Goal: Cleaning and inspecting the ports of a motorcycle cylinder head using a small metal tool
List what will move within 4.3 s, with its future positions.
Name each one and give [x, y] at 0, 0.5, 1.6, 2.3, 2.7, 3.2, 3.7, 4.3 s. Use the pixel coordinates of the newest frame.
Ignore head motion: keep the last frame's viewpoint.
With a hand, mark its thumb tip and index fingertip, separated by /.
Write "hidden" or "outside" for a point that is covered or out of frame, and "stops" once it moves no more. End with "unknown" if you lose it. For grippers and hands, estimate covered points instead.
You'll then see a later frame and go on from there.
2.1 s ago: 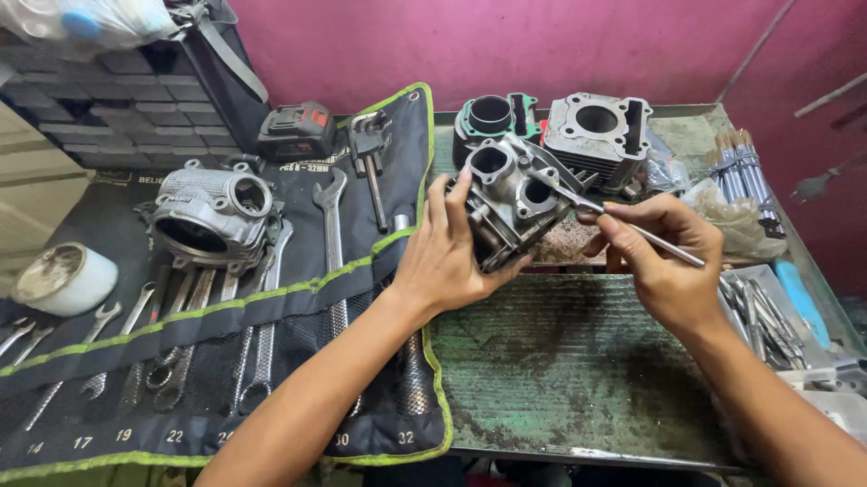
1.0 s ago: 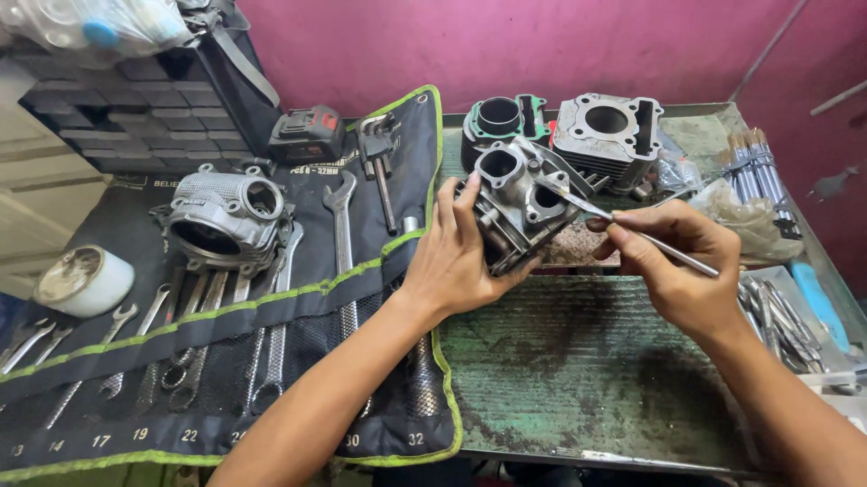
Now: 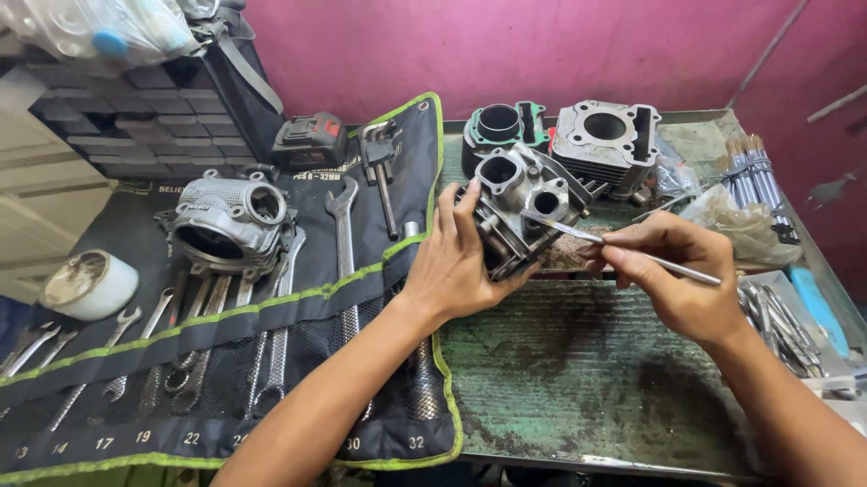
thin silver-handled brush: [626, 249] [623, 253] [605, 243] [603, 235] [601, 247] [615, 228] [613, 246] [616, 239]
right hand: [610, 256]/[610, 246] [608, 263]/[607, 250] [597, 253]/[598, 245] [593, 245]/[594, 236] [604, 258]/[603, 246] [607, 237]/[610, 229] [602, 255]/[602, 240] [607, 251]/[609, 239]

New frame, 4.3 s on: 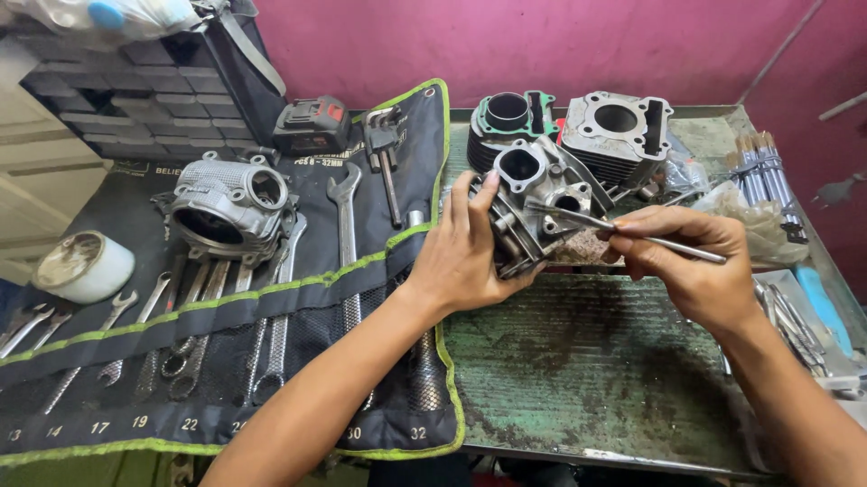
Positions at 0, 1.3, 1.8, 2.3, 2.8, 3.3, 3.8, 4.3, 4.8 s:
thin silver-handled brush: [629, 233] [636, 238] [646, 225] [666, 221] [655, 222] [659, 208] [699, 206] [679, 208] [681, 208]
right hand: [619, 245]/[621, 233] [630, 252]/[630, 241] [635, 237]/[633, 224] [645, 226]/[652, 215] [647, 233]/[650, 220] [656, 218]/[656, 207] [704, 216]/[701, 204] [684, 215]/[677, 203] [682, 213]/[674, 203]

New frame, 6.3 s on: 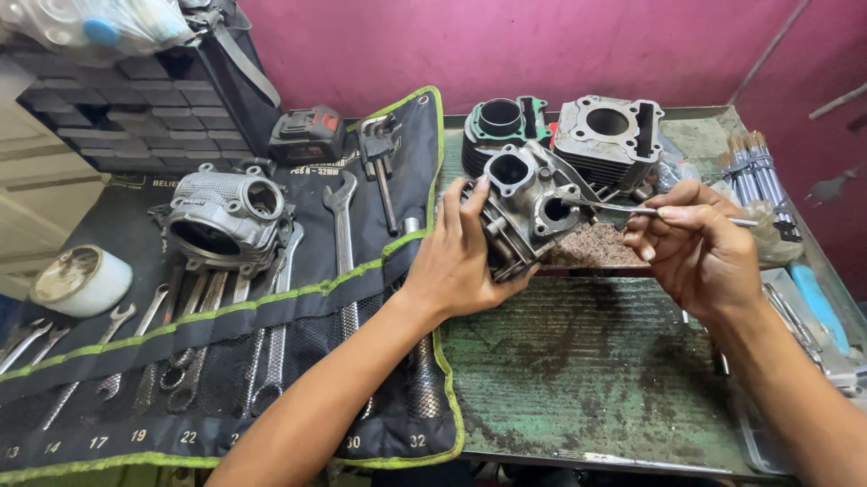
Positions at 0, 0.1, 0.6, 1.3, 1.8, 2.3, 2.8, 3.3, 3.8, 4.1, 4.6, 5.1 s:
thin silver-handled brush: [661, 212] [663, 226] [658, 217] [652, 226] [653, 239] [638, 270] [638, 298] [678, 273] [679, 267] [663, 269] [683, 267] [669, 268]
right hand: [666, 216]/[662, 209] [670, 230]/[659, 226] [661, 217]/[656, 207] [650, 228]/[646, 221] [643, 246]/[638, 240] [618, 269]/[621, 271] [605, 299]/[613, 286] [659, 271]/[660, 263] [653, 261]/[653, 259] [642, 265]/[645, 261] [666, 254]/[669, 256] [654, 260]/[654, 258]

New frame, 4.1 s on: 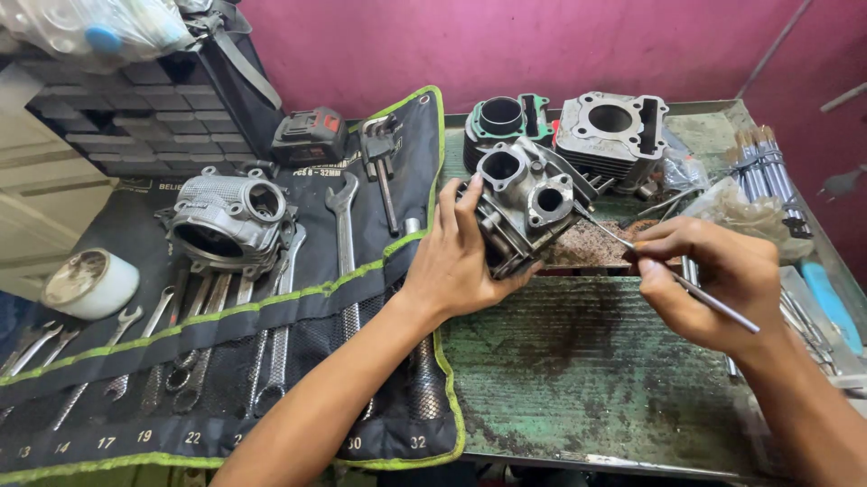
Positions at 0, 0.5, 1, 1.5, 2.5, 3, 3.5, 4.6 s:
silver cylinder head with two ports: [523, 207] [522, 206] [525, 209] [528, 213] [539, 218] [544, 220] [547, 226] [560, 242]
thin silver-handled brush: [664, 268] [684, 266] [670, 267] [688, 219] [721, 225] [724, 224] [712, 225] [693, 249]
left hand: [538, 272]/[474, 181] [537, 270]/[474, 182] [539, 276]/[479, 183] [540, 280]/[485, 182] [535, 286]/[497, 193] [536, 286]/[501, 194] [536, 296]/[506, 197] [541, 299]/[529, 216]
right hand: [642, 264]/[646, 260] [667, 252]/[670, 254] [655, 259]/[655, 256] [656, 218]/[667, 197] [685, 210]/[693, 209] [685, 212]/[690, 202] [680, 215]/[678, 205] [663, 240]/[654, 225]

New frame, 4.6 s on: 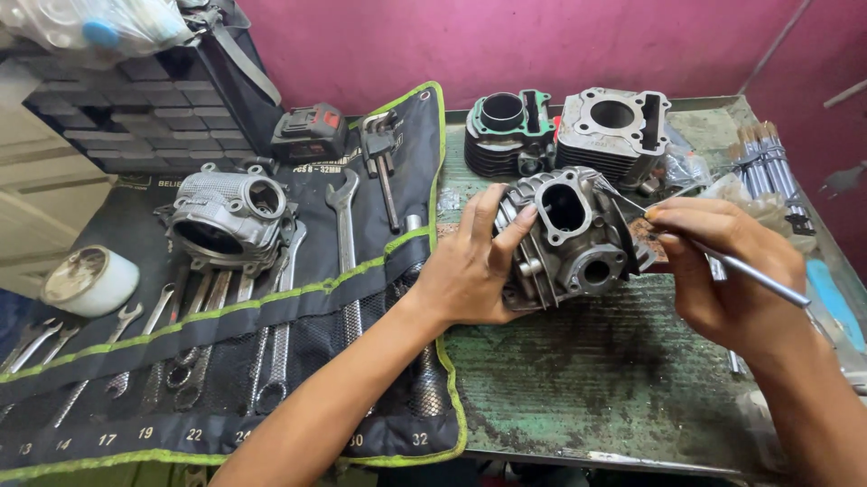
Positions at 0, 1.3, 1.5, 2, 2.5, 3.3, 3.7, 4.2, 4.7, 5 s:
silver cylinder head with two ports: [564, 238] [549, 219] [550, 221] [542, 215] [545, 217] [545, 213] [541, 212] [549, 225] stops
thin silver-handled brush: [699, 245] [740, 246] [742, 251] [696, 255] [676, 250] [695, 261] [698, 287] [684, 273] [689, 265] [672, 274]
left hand: [544, 295]/[532, 212] [532, 292]/[506, 190] [532, 293]/[508, 190] [529, 283]/[499, 185] [533, 284]/[503, 188] [535, 277]/[498, 171] [535, 276]/[493, 170] [531, 293]/[503, 187] stops
right hand: [668, 235]/[659, 221] [719, 234]/[701, 225] [716, 230]/[705, 241] [666, 247]/[650, 232] [641, 239]/[640, 214] [659, 244]/[652, 221] [668, 270]/[662, 269] [646, 254]/[635, 234] [655, 248]/[647, 228] [642, 262]/[635, 243]

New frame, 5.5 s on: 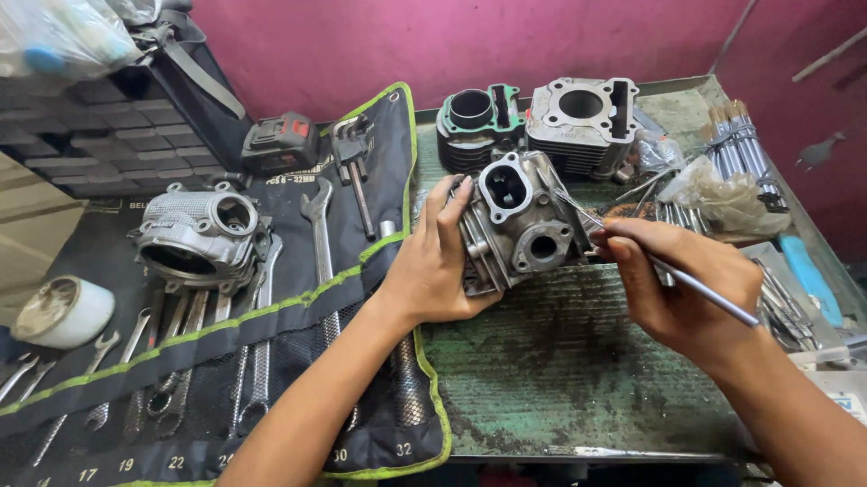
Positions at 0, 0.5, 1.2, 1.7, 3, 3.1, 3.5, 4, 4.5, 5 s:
silver cylinder head with two ports: [516, 223] [514, 219] [517, 224] [516, 222] [504, 210] [506, 212] [507, 212] [502, 208] [501, 206] [495, 197]
thin silver-handled brush: [653, 258] [676, 281] [631, 275] [629, 249] [689, 271] [666, 266] [690, 287] [680, 269] [665, 257] [612, 294]
left hand: [502, 292]/[466, 189] [502, 291]/[461, 187] [501, 295]/[465, 188] [501, 293]/[464, 186] [503, 275]/[451, 173] [505, 276]/[453, 174] [507, 277]/[452, 177] [508, 272]/[446, 173] [510, 271]/[444, 172] [514, 275]/[437, 166]
right hand: [618, 245]/[607, 226] [637, 253]/[633, 265] [602, 263]/[594, 245] [598, 246]/[590, 220] [658, 250]/[638, 242] [633, 250]/[622, 231] [646, 261]/[639, 272] [641, 249]/[635, 257] [630, 240]/[623, 237] [580, 294]/[565, 277]

